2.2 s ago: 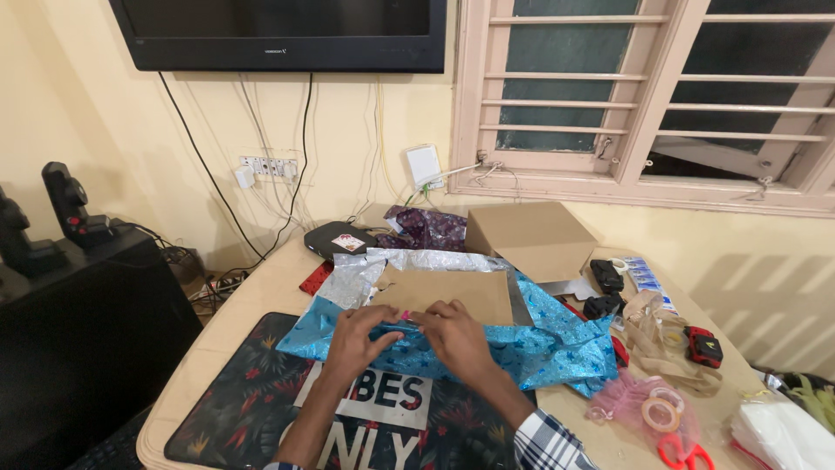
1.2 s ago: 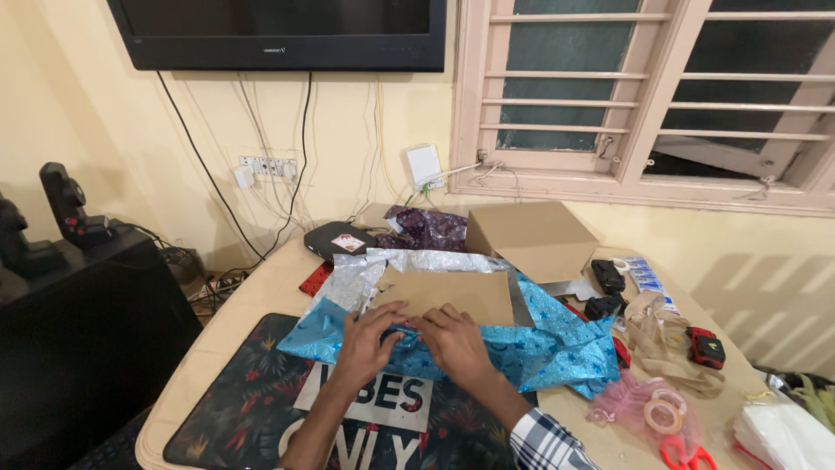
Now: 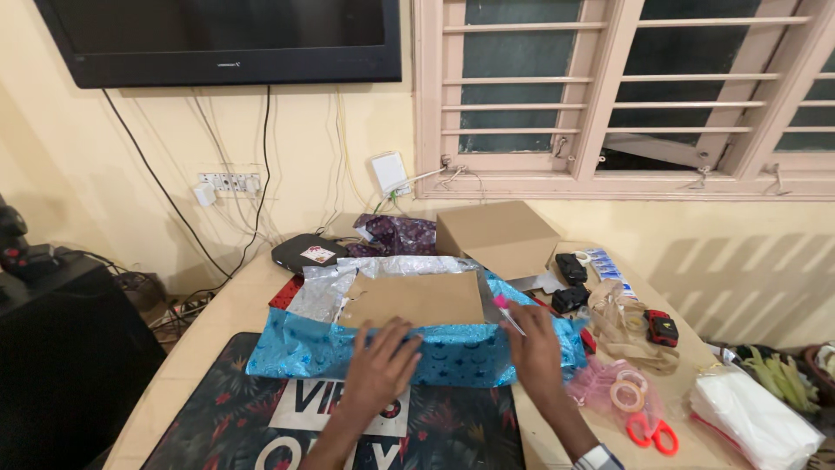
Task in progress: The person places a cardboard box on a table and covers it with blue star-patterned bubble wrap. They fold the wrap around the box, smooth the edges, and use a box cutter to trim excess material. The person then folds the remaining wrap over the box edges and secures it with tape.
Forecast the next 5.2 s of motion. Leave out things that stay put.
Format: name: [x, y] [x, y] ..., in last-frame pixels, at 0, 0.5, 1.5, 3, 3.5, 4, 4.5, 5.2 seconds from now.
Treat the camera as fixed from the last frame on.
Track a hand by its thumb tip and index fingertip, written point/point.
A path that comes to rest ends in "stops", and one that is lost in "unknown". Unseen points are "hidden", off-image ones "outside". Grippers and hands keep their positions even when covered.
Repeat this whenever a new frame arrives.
metal stapler with pink tip: [510, 316] [501, 334] [485, 329] [441, 333] [441, 333] [440, 333] [440, 334] [499, 328]
left hand: [416, 355]/[416, 336] [429, 350]/[445, 334] [439, 345]/[441, 334] [437, 348]/[438, 322] [435, 347]/[429, 315] [433, 348]/[433, 324] [433, 344]/[432, 330] [432, 341]/[430, 318]
right hand: [503, 322]/[508, 302] [489, 339]/[496, 313] [479, 335]/[481, 310] [451, 344]/[445, 332] [450, 344]/[445, 332] [448, 356]/[443, 334] [456, 349]/[443, 334] [493, 332]/[495, 313]

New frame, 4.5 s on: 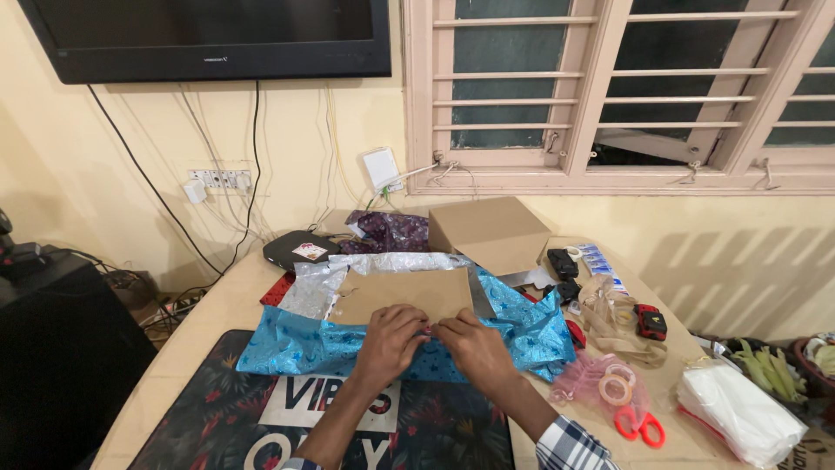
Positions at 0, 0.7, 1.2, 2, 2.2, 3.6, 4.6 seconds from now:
blue star-patterned wrapping paper: [428, 362] [440, 351] [367, 345] [368, 349] [368, 350] [369, 355] [417, 352]
metal stapler with pink tip: [431, 330] [489, 323] [480, 334] [464, 326] [463, 328] [508, 331] [549, 359]
left hand: [424, 340]/[423, 326] [423, 337]/[421, 314] [453, 343]/[453, 329] [456, 344]/[457, 312] [455, 345]/[458, 317] [457, 352]/[445, 309] [363, 325]/[354, 310]
right hand: [447, 345]/[434, 330] [483, 327]/[486, 309] [476, 340]/[477, 324] [469, 342]/[466, 328] [468, 347]/[465, 327] [499, 336]/[502, 315] [551, 372]/[553, 355]

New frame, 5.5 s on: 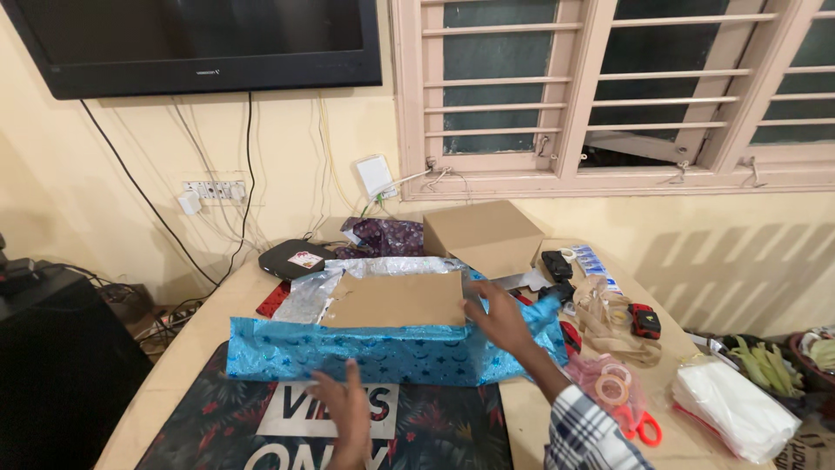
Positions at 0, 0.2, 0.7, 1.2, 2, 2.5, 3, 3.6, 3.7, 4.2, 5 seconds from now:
cardboard box with torn edge: [394, 303] [394, 303] [396, 298] [391, 303] [382, 309] [381, 309] [377, 310] [373, 315] [372, 316] [368, 319] [357, 310]
blue star-patterned wrapping paper: [398, 354] [403, 350] [408, 352] [398, 362] [386, 369] [386, 379] [397, 401] [390, 419] [390, 420] [376, 426] [365, 417]
left hand: [349, 359]/[310, 372] [365, 346]/[338, 358] [381, 323]/[324, 337] [354, 324]/[312, 322] [369, 322]/[339, 313] [362, 320]/[341, 302] [345, 316]/[341, 295] [342, 316]/[336, 304] [342, 316]/[323, 309] [353, 324]/[320, 310] [343, 313]/[306, 313]
right hand: [463, 300]/[470, 281] [473, 288]/[479, 276] [472, 307]/[467, 290] [485, 284]/[485, 281] [457, 287]/[471, 265] [464, 303]/[466, 306] [434, 307]/[438, 323] [421, 318]/[431, 329] [421, 318]/[429, 327] [419, 312]/[422, 319] [418, 316]/[418, 323]

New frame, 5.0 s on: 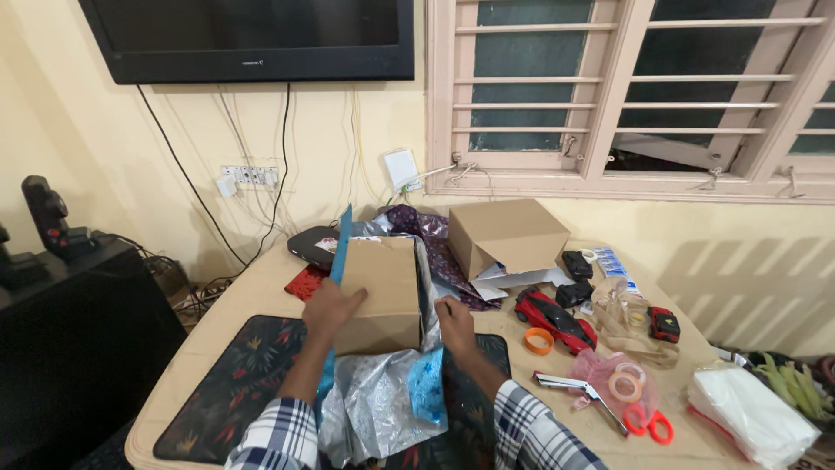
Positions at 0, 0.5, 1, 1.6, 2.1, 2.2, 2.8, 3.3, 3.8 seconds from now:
cardboard box with torn edge: [381, 290] [371, 294] [367, 307] [369, 307] [398, 319] [401, 320] [405, 298] stops
blue star-patterned wrapping paper: [381, 392] [338, 383] [326, 387] [400, 339] [429, 356] [430, 357] [418, 346] [412, 341] [412, 342]
left hand: [368, 293]/[333, 291] [349, 302]/[329, 259] [337, 276]/[311, 264] [333, 276]/[322, 271] [379, 280]/[377, 265] [391, 284]/[388, 266] [362, 344]/[392, 321] [365, 330]/[363, 322] [368, 325]/[365, 320]
right hand: [438, 302]/[437, 309] [396, 332]/[395, 330] [454, 294]/[440, 263] [445, 303]/[448, 294] [472, 333]/[460, 314] [476, 334]/[466, 314] [476, 327]/[471, 313] [476, 329]/[482, 323] [466, 299]/[471, 298]

